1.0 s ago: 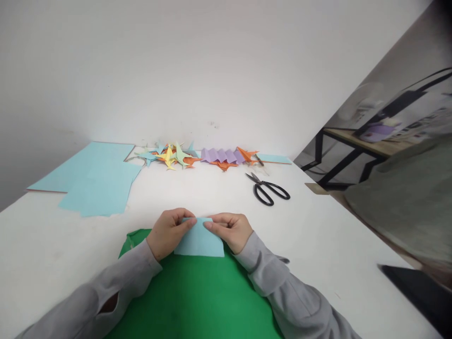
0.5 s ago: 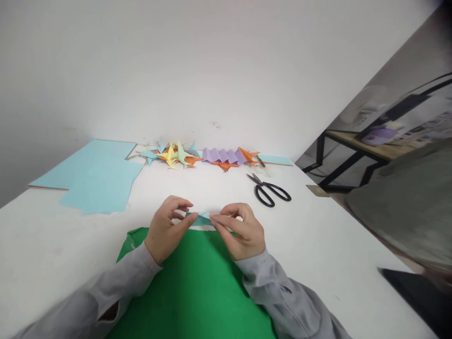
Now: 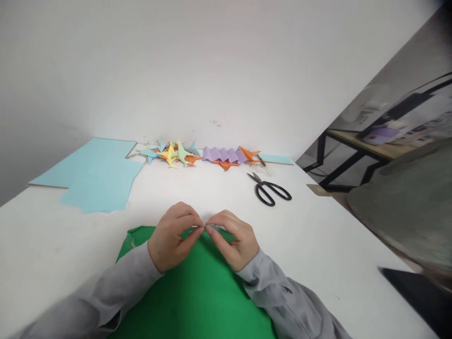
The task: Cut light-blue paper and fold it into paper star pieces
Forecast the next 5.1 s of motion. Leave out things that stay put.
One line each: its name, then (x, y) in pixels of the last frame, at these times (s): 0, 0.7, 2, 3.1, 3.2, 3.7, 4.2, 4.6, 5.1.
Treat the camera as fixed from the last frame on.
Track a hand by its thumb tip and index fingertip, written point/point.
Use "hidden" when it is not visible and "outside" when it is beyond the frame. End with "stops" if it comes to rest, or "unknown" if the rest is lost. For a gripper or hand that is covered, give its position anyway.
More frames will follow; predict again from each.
small light-blue folded paper: (208, 226) (201, 258) (203, 266) (211, 261) (212, 261) (205, 258) (204, 238) (203, 242) (207, 220)
left hand: (201, 226)/(205, 230) (204, 232)/(202, 239) (204, 236)/(198, 241) (200, 232)/(195, 238) (199, 231)/(194, 237) (197, 229)/(191, 235) (203, 223)/(198, 225) (202, 225)/(200, 231) (198, 213)/(195, 214)
right hand: (210, 227)/(206, 229) (208, 236)/(209, 245) (206, 237)/(212, 241) (211, 233)/(214, 241) (211, 232)/(214, 240) (206, 232)/(206, 237) (209, 220)/(211, 223) (206, 223)/(206, 222) (209, 222)/(207, 218)

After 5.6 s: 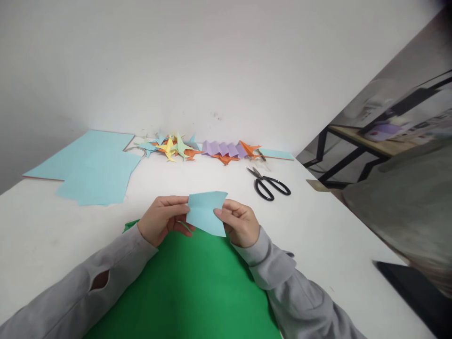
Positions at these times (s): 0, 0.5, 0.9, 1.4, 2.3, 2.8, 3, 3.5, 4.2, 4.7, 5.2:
small light-blue folded paper: (207, 212) (205, 221) (211, 216) (207, 213) (208, 216) (204, 211) (201, 217) (197, 217) (198, 219) (202, 218) (202, 215)
left hand: (194, 207)/(198, 205) (200, 214)/(198, 211) (201, 218)/(206, 213) (201, 211)/(198, 224) (208, 227)/(198, 227) (200, 211)/(191, 220) (204, 222)/(194, 226) (200, 225)/(187, 231) (200, 226)/(190, 230) (200, 224)/(187, 225) (194, 223)/(183, 222)
right hand: (214, 211)/(213, 208) (209, 212)/(208, 208) (212, 203)/(209, 210) (209, 211)/(208, 216) (199, 226)/(200, 227) (201, 221)/(213, 230) (198, 227)/(209, 236) (195, 230)/(204, 237) (194, 233)/(201, 234) (202, 228)/(211, 231) (203, 224)/(219, 229)

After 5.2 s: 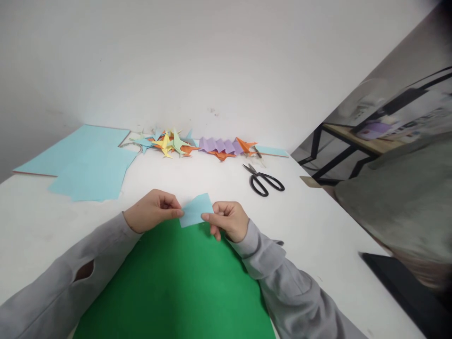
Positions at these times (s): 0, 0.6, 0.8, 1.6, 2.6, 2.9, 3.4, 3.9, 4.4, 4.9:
small light-blue folded paper: (196, 210) (195, 207) (197, 203) (194, 198) (187, 203) (186, 202) (186, 204) (187, 204) (191, 203) (192, 202)
left hand: (189, 218)/(178, 217) (187, 211)/(171, 213) (188, 204)/(174, 210) (186, 200)/(176, 209) (198, 215)/(193, 216) (200, 212)/(194, 214) (200, 214)/(192, 216) (200, 216)/(193, 218) (199, 213)/(190, 216) (185, 194)/(180, 208)
right hand: (198, 219)/(213, 223) (205, 206)/(216, 220) (210, 202)/(216, 217) (208, 200)/(207, 212) (197, 210)/(199, 218) (196, 212)/(198, 219) (201, 206)/(197, 221) (197, 212)/(201, 224) (196, 213)/(200, 225) (200, 209)/(203, 221)

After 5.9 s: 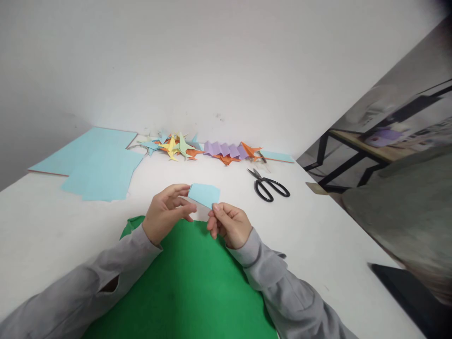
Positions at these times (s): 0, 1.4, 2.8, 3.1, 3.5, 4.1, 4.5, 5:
small light-blue folded paper: (204, 195) (202, 226) (203, 240) (202, 235) (199, 233) (191, 235) stops
left hand: (197, 203)/(193, 190) (194, 214)/(200, 210) (194, 222)/(197, 228) (195, 218)/(197, 213) (198, 213)/(199, 216) (200, 212)/(198, 211) (200, 214)/(199, 215) (200, 215)/(200, 217)
right hand: (213, 204)/(210, 217) (206, 214)/(205, 216) (210, 223)/(204, 217) (207, 217)/(205, 212) (207, 217)/(204, 212) (203, 225)/(195, 220) (199, 226)/(195, 224) (197, 228)/(197, 225)

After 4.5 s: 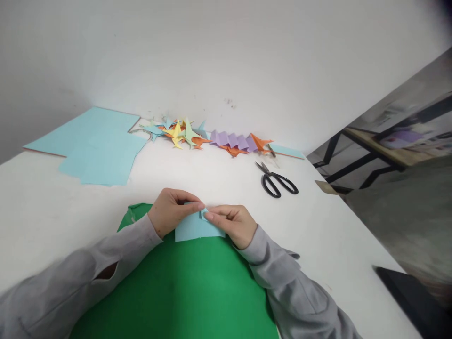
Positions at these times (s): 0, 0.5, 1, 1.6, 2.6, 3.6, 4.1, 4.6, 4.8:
left hand: (205, 206)/(203, 207) (205, 207)/(204, 209) (205, 196)/(201, 209) (206, 206)/(201, 213) (206, 207)/(203, 213) (208, 211)/(203, 216) (208, 211)/(204, 216) (207, 207)/(200, 212) (205, 205)/(199, 209)
right hand: (204, 217)/(199, 215) (201, 220)/(201, 217) (202, 216)/(201, 217) (201, 218)/(202, 218) (202, 215)/(204, 220) (203, 217)/(204, 220) (203, 217)/(202, 219) (203, 214)/(213, 227) (203, 214)/(208, 223)

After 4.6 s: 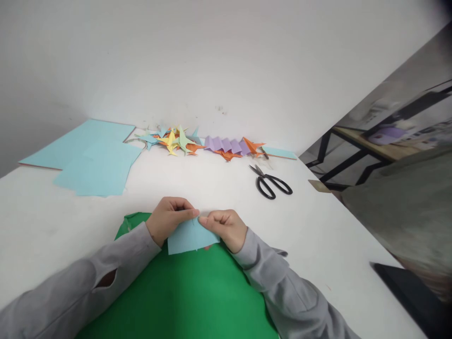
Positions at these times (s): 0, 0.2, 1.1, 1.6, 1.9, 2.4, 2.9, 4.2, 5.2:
small light-blue folded paper: (191, 236) (189, 235) (191, 236) (191, 233) (190, 238) (194, 242) (193, 242) (193, 246) (192, 231)
left hand: (201, 213)/(195, 218) (199, 211)/(194, 215) (198, 214)/(196, 217) (198, 215)/(195, 216) (200, 219)/(197, 219) (203, 224)/(200, 225) (206, 213)/(196, 226) (206, 223)/(193, 227) (201, 209)/(191, 212)
right hand: (197, 220)/(209, 233) (197, 220)/(203, 229) (202, 211)/(218, 240) (212, 204)/(219, 235) (200, 218)/(213, 237) (203, 216)/(214, 239) (197, 224)/(212, 236) (191, 232)/(215, 236) (203, 215)/(219, 243)

